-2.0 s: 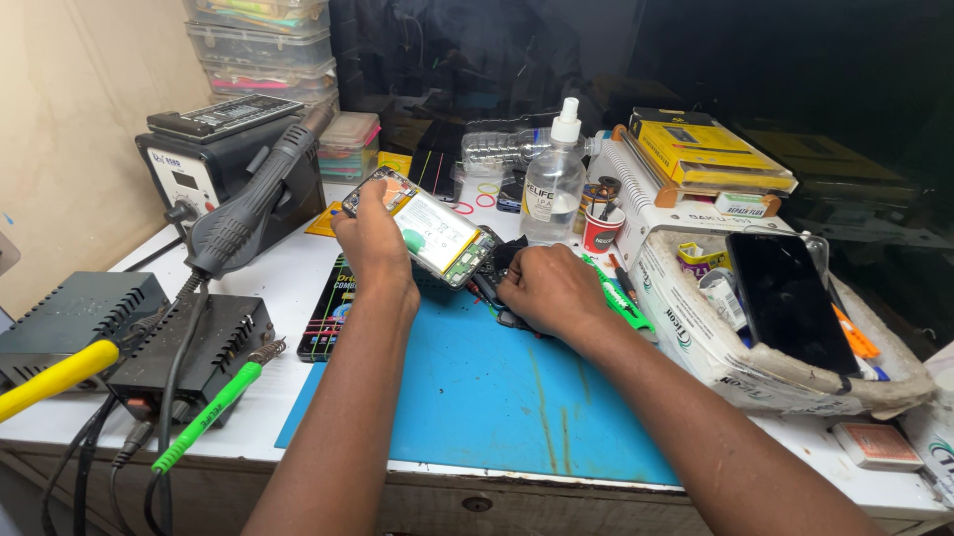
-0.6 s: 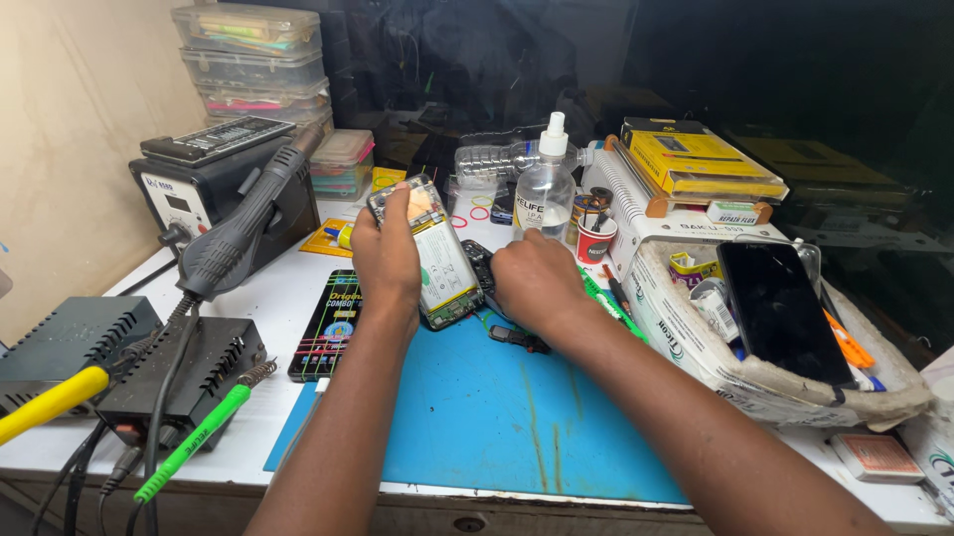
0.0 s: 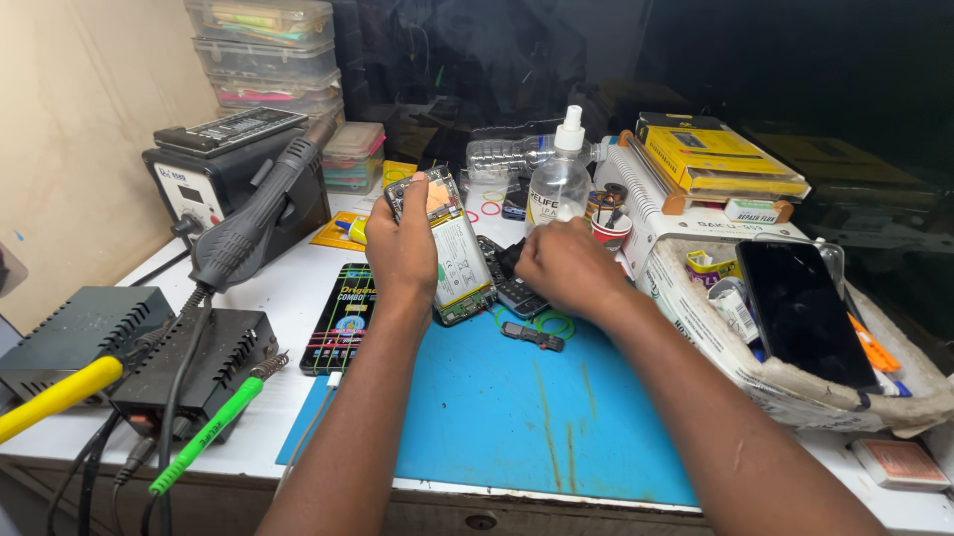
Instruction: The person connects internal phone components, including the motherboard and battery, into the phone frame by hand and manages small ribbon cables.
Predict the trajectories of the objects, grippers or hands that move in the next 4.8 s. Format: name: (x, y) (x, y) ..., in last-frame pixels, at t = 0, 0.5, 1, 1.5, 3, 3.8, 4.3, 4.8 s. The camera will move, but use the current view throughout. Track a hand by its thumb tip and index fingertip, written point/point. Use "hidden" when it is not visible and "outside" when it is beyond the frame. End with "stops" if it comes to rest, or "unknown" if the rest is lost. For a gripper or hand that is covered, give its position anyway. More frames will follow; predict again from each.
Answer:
opened smartphone with exposed battery: (452, 249) (454, 250) (467, 265) stops
left hand: (416, 175)/(435, 192) (430, 199)/(397, 184) (466, 193)/(474, 212) (470, 204)/(468, 210) (455, 198)/(434, 182) (463, 205)/(441, 183) (470, 205)/(444, 183) (466, 208)/(435, 183)
right hand: (527, 261)/(540, 267) (520, 208)/(513, 229) (499, 246)/(498, 260) (490, 245)/(491, 253) (488, 229)/(489, 238) (488, 234)/(492, 245) stops

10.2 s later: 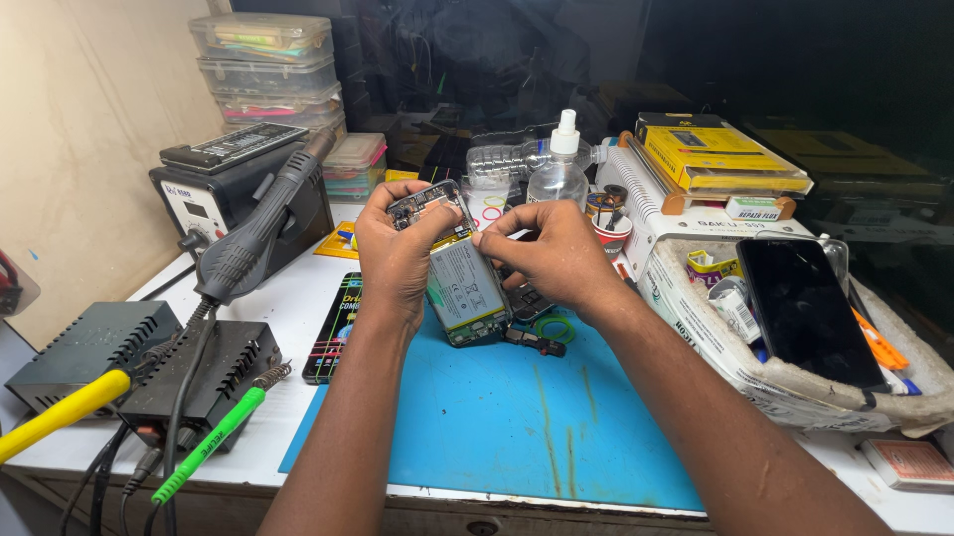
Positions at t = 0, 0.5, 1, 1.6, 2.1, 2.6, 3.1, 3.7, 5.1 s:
right hand: (479, 239)/(485, 247) (479, 239)/(484, 246) (478, 240)/(484, 249) (476, 241)/(484, 249) (479, 242)/(487, 248) (482, 236)/(488, 242) (487, 235)/(482, 234) (488, 238)/(483, 234) (497, 280)/(476, 230)

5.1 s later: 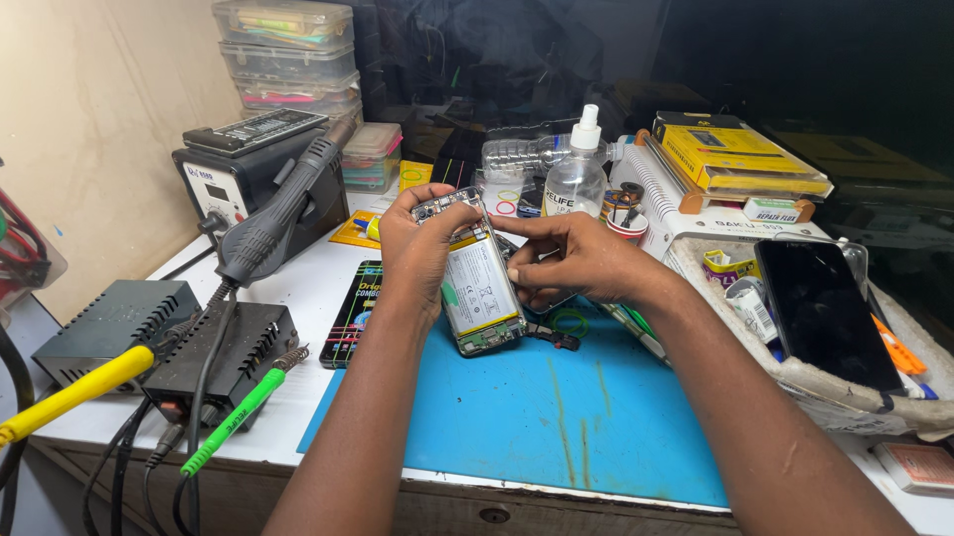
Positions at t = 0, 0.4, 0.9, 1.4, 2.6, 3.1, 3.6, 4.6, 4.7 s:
opened smartphone with exposed battery: (473, 274) (471, 273) (471, 273) (470, 272) (543, 234) stops
left hand: (477, 213)/(451, 191) (470, 209)/(444, 188) (472, 210)/(446, 190) (469, 210)/(442, 189) (495, 196)/(505, 196) (489, 194)/(492, 181) (485, 193)/(491, 177) (488, 198)/(492, 186) (488, 199)/(492, 186)
right hand: (517, 274)/(497, 224) (519, 286)/(491, 222) (516, 282)/(490, 226) (523, 294)/(488, 225) (546, 188)/(545, 145) (538, 195)/(541, 143) stops

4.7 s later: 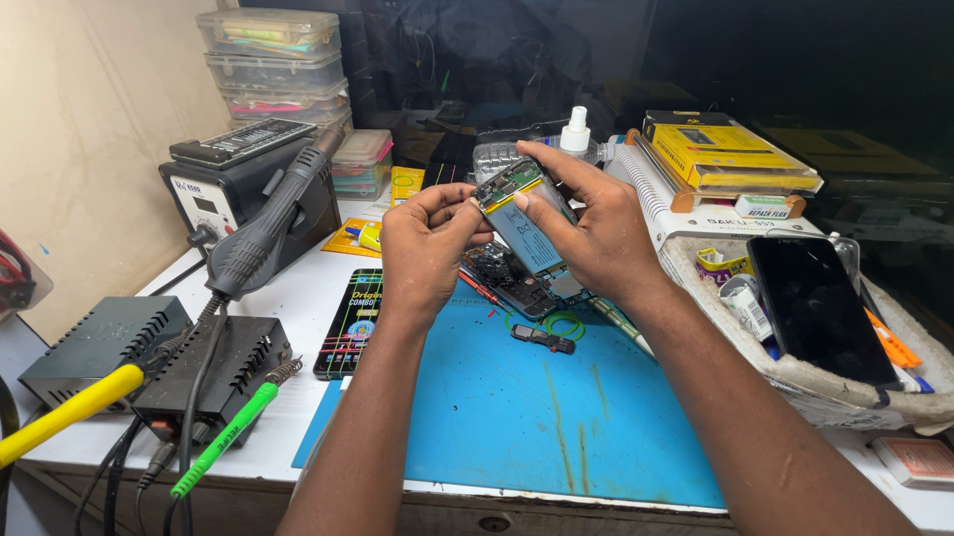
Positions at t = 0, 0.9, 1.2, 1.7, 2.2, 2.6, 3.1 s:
opened smartphone with exposed battery: (531, 237) (531, 239) (538, 240) (456, 235) (431, 242) (433, 244) (446, 250)
thin red screwdriver: (479, 287) (479, 287) (479, 287) (479, 287) (479, 287) (485, 243) (495, 185)
left hand: (475, 202)/(479, 189) (477, 207)/(478, 199) (470, 188)/(490, 201) (424, 192)/(438, 195) (374, 203)/(401, 204) (378, 206)/(406, 211) (394, 188)/(428, 200)
right hand: (522, 203)/(524, 150) (522, 208)/(524, 154) (538, 193)/(540, 150) (545, 173)/(534, 190) (503, 276)/(508, 268) (488, 301)/(502, 295) (537, 204)/(536, 204)

